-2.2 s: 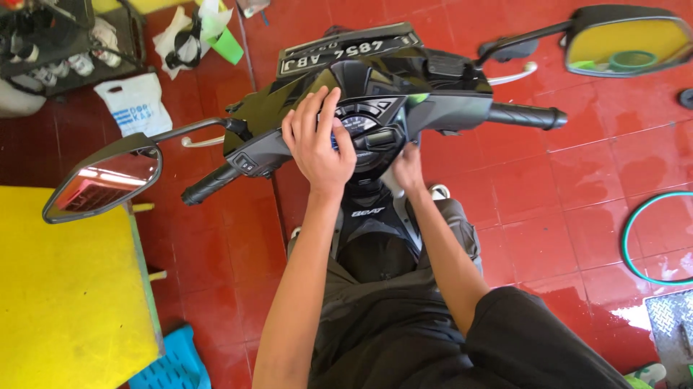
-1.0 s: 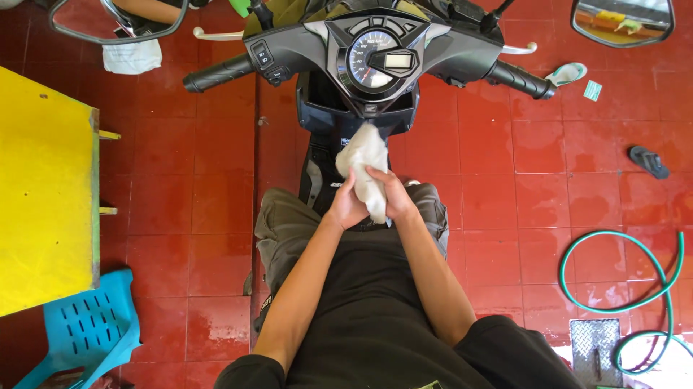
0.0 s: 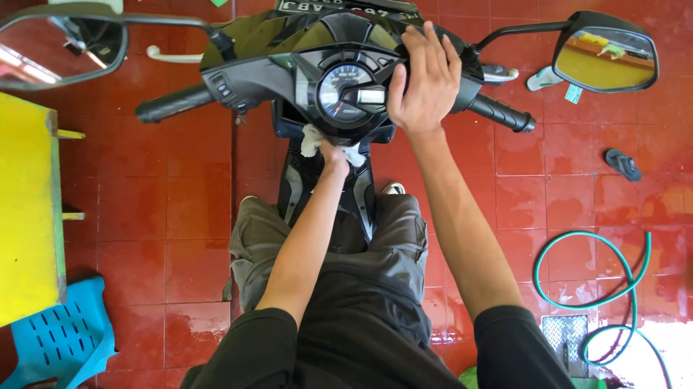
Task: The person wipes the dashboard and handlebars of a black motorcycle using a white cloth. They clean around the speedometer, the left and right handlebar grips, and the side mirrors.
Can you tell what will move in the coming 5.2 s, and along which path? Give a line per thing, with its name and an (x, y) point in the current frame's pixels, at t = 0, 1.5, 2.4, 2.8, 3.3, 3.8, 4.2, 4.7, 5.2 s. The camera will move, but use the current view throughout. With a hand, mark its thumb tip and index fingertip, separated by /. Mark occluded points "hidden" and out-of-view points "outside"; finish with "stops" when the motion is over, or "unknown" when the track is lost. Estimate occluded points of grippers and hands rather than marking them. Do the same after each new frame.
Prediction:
white cloth: (330, 148) (360, 146) (346, 152) (339, 149) (325, 147) (381, 157) (385, 154) (393, 140) (297, 153)
left hand: (319, 128)/(336, 124) (321, 144)/(328, 132) (339, 136)/(339, 135) (329, 132)/(330, 136) (328, 140)/(328, 140) (369, 137)/(372, 139) (372, 132)/(377, 140) (384, 119)/(390, 126) (291, 145)/(292, 139)

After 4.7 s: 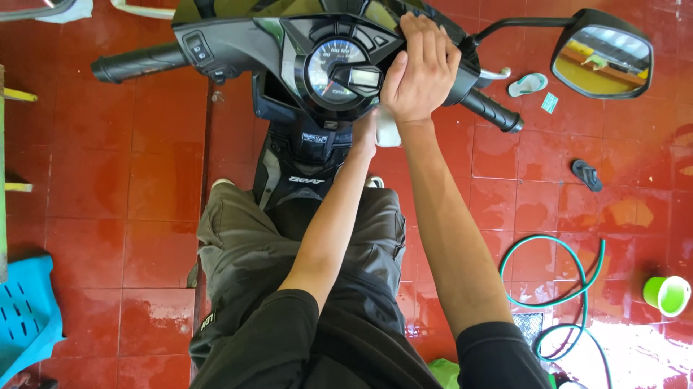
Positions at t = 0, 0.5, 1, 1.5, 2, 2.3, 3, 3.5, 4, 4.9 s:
white cloth: (386, 130) (284, 136) (325, 135) (280, 113) (290, 154) (301, 142) (309, 183) (331, 181) (343, 160) (341, 140)
black motorcycle handlebar with speedometer and mirrors: (338, 70) (338, 74) (335, 74) (335, 71) (339, 68) (346, 79) (344, 79) (344, 79) (325, 31) (339, 28)
left hand: (377, 108)/(382, 115) (278, 127)/(280, 120) (314, 123)/(324, 118) (262, 91)/(270, 81) (265, 152)/(283, 133) (279, 136)/(295, 132) (311, 165)/(304, 157) (357, 187)/(337, 151) outside outside
right hand: (399, 49)/(401, 15) (399, 52)/(402, 17) (397, 53)/(400, 18) (398, 52)/(401, 17) (395, 46)/(403, 10) (391, 56)/(409, 22) (319, 179)/(317, 178) (336, 179)/(331, 174) (348, 159)/(342, 152) (319, 116)/(319, 107)

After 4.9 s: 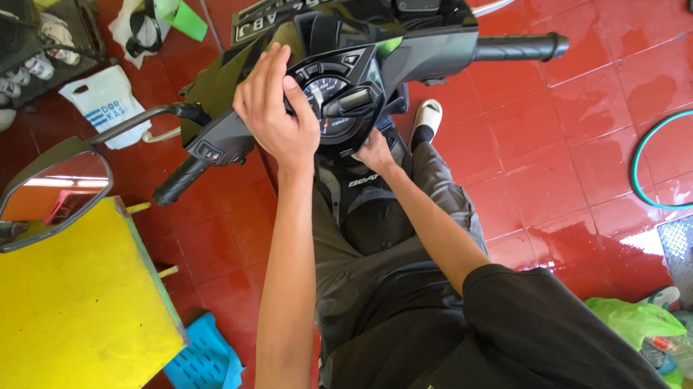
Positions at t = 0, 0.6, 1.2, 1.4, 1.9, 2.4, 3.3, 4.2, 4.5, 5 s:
white cloth: (386, 157) (379, 146) (373, 136) (368, 149) (380, 139) (371, 134) (375, 130) (385, 142) (387, 140) (443, 92)
right hand: (359, 141)/(356, 132) (377, 151)/(373, 148) (367, 128)/(364, 135) (363, 154)/(361, 154) (379, 142)/(381, 139) (366, 125)/(363, 121) (374, 108)/(369, 107) (382, 144)/(381, 135) (383, 140)/(383, 131) (417, 116)/(423, 96)

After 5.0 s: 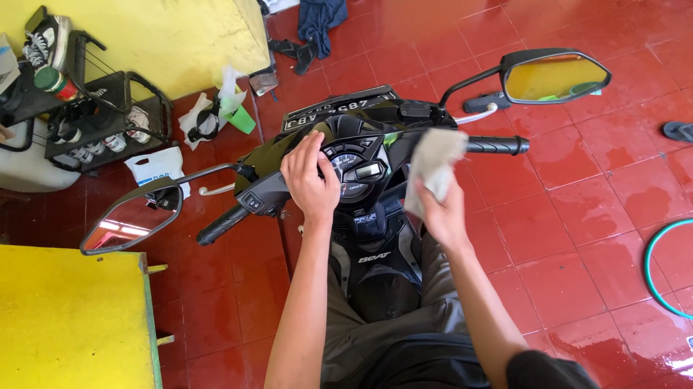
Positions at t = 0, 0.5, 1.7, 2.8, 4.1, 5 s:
white cloth: (433, 168) (427, 196) (363, 182) (316, 121) (332, 96) (314, 124)
black motorcycle handlebar with speedometer and mirrors: (349, 173) (351, 171) (354, 173) (362, 178) (359, 186) (361, 184)
left hand: (321, 151)/(324, 133) (314, 155)/(313, 146) (332, 174)/(324, 143) (311, 140)/(309, 142) (314, 142)/(315, 142) (306, 139)/(304, 125)
right hand: (414, 184)/(418, 170) (425, 204)/(426, 194) (345, 206)/(345, 194) (326, 131)/(338, 125) (339, 100)/(347, 79) (326, 111)/(315, 110)

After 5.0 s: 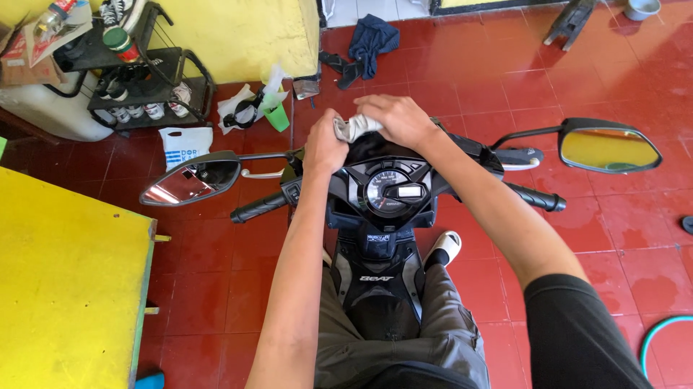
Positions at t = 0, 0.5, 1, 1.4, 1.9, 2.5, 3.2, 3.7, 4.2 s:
white cloth: (355, 126) (374, 137) (367, 138) (354, 125) (357, 126) (359, 128) (352, 123) (353, 128) (363, 129)
left hand: (342, 139)/(343, 126) (335, 136)/(335, 127) (337, 140)/(326, 118) (350, 136)/(340, 139) (352, 133)/(347, 131) (349, 126)/(344, 125) (338, 123)/(333, 126) stops
right hand: (371, 117)/(361, 114) (415, 137)/(409, 123) (385, 150)/(377, 124) (360, 120)/(357, 122) (359, 114)/(357, 115) (358, 124)/(353, 123) (360, 138)/(361, 128) (368, 147)/(368, 136) (388, 136)/(386, 116)

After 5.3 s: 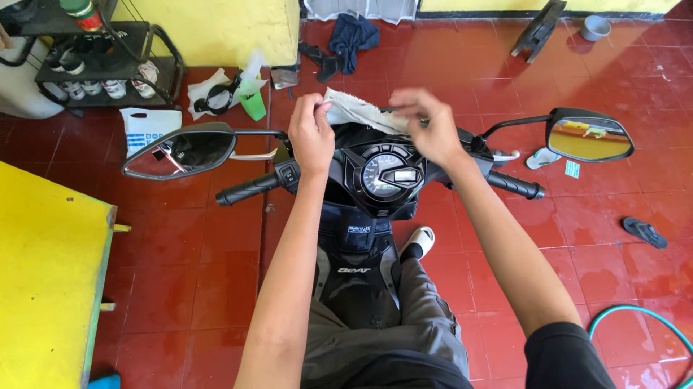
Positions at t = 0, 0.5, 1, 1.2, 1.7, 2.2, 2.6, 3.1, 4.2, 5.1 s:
white cloth: (360, 112) (345, 112) (405, 89) (370, 59) (351, 117) (379, 128) (398, 150) (425, 220) (381, 222) (381, 209)
black motorcycle handlebar with speedometer and mirrors: (384, 175) (384, 175) (386, 176) (386, 177) (380, 181) (371, 171) (362, 163) (369, 164) (367, 157) (346, 163)
left hand: (330, 101)/(325, 102) (335, 103)/(325, 104) (317, 97)/(324, 100) (320, 97)/(325, 101) (322, 100)/(325, 106) (327, 98)/(325, 103) (355, 132)/(344, 123) (358, 129)/(346, 118) (357, 128)/(347, 117) (324, 150)/(312, 141)
right hand: (412, 121)/(391, 97) (350, 128)/(350, 120) (438, 57)/(426, 64) (378, 90)/(379, 89) (362, 125)/(366, 123) (390, 153)/(373, 132) (401, 201)/(375, 175) (463, 210)/(456, 211) (404, 194)/(390, 195) (387, 176)/(387, 183)

